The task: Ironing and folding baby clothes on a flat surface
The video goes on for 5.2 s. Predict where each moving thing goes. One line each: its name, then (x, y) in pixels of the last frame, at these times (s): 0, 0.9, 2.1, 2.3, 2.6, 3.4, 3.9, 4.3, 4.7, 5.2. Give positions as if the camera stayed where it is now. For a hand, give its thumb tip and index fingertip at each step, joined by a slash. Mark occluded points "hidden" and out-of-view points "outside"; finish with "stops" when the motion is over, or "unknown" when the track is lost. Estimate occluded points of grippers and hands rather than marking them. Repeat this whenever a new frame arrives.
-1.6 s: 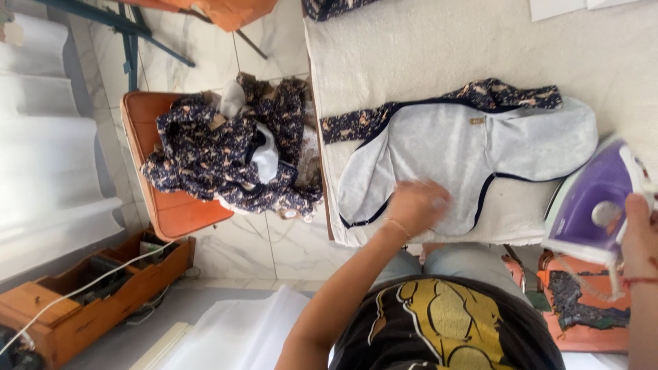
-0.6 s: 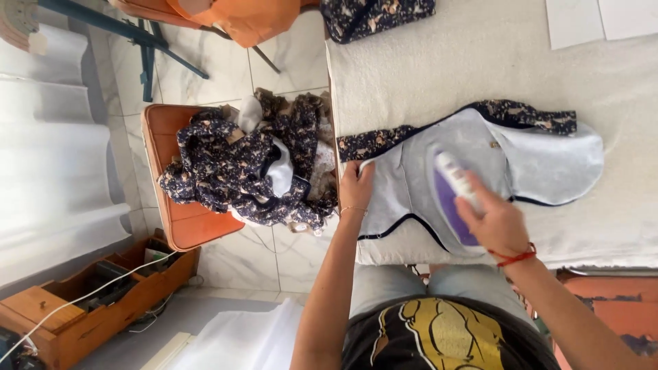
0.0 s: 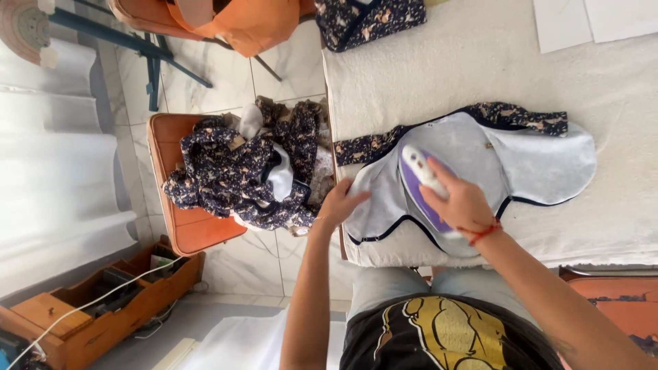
purple and white iron: (426, 188) hidden (630, 210) stops
navy animal-print baby bodysuit: (452, 173) (469, 174) (464, 169) (467, 171) (468, 172) (466, 169) (463, 170) (457, 166) stops
left hand: (374, 192)/(362, 189) (484, 207)/(486, 189) (438, 131)/(437, 123) (477, 138)/(482, 136) (480, 136)/(482, 138) (486, 199)/(481, 181) (468, 240)/(461, 229) (386, 137)/(377, 136) (382, 137)/(386, 134) (447, 180)/(455, 183)

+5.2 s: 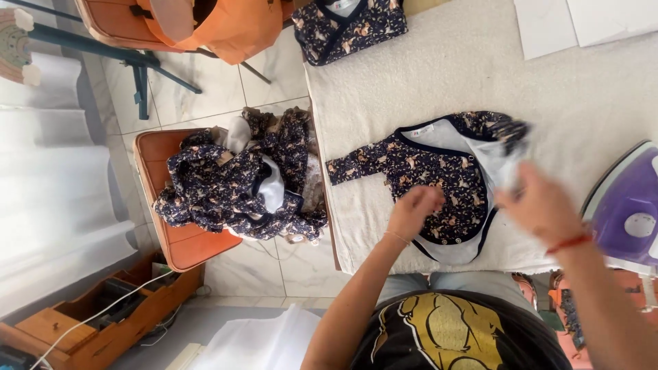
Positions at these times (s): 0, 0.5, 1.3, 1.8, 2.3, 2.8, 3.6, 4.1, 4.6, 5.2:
left hand: (433, 195)/(443, 196) (413, 198)/(406, 197) (387, 187)/(383, 184) (391, 183)/(389, 174) (387, 185)/(380, 176) (414, 230)/(421, 225) (442, 252)/(439, 244) (453, 252)/(445, 243) (446, 243)/(437, 241) (447, 229)/(443, 229)
right hand: (496, 195)/(510, 198) (437, 167)/(428, 146) (401, 179)/(402, 177) (394, 177)/(405, 179) (397, 175)/(399, 169) (422, 199)/(434, 199) (461, 256)/(465, 236) (467, 244)/(463, 244) (461, 240)/(463, 235) (464, 235)/(466, 226)

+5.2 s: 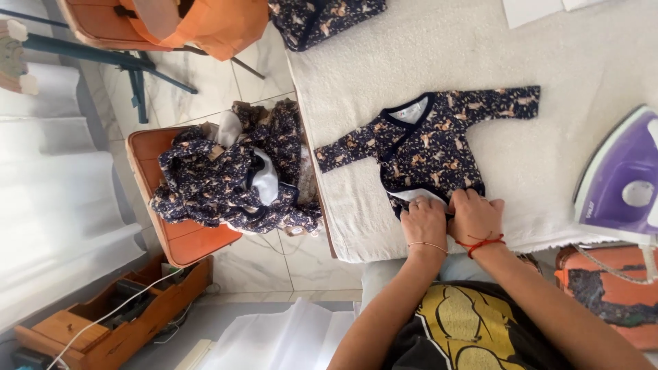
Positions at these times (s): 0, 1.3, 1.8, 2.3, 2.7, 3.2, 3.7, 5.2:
navy animal-print baby bodysuit: (428, 157) (424, 170) (422, 181) (420, 180) (427, 178) stops
left hand: (437, 209)/(434, 211) (322, 160)/(310, 155) (306, 243)/(311, 251) (462, 242)/(468, 239) (399, 224)/(413, 214) (413, 220)/(402, 211) (430, 235)/(418, 204) (396, 160)/(375, 150)
right hand: (456, 215)/(457, 206) (529, 97)/(541, 80) (598, 191)/(578, 194) (519, 230)/(500, 239) (476, 238)/(458, 230) (447, 216)/(449, 207) (454, 218)/(456, 201) (431, 144)/(446, 119)

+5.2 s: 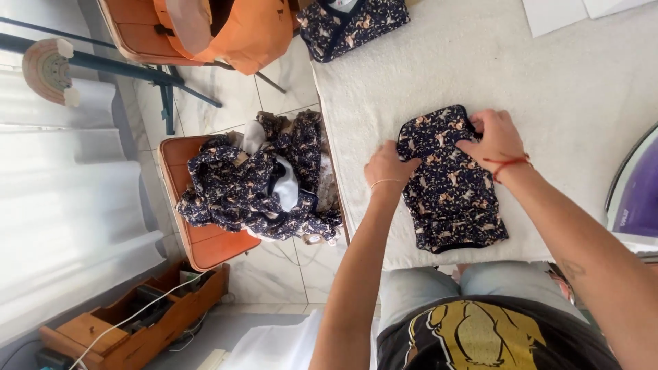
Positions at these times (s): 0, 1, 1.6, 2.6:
navy animal-print baby bodysuit: (450, 180) (450, 208) (444, 203) (444, 184)
left hand: (420, 163)/(398, 154) (394, 188)/(397, 179) (415, 255)/(428, 240) (411, 184)/(394, 185)
right hand: (455, 148)/(471, 124) (494, 171)/(479, 175) (502, 237)/(475, 230) (467, 168)/(480, 186)

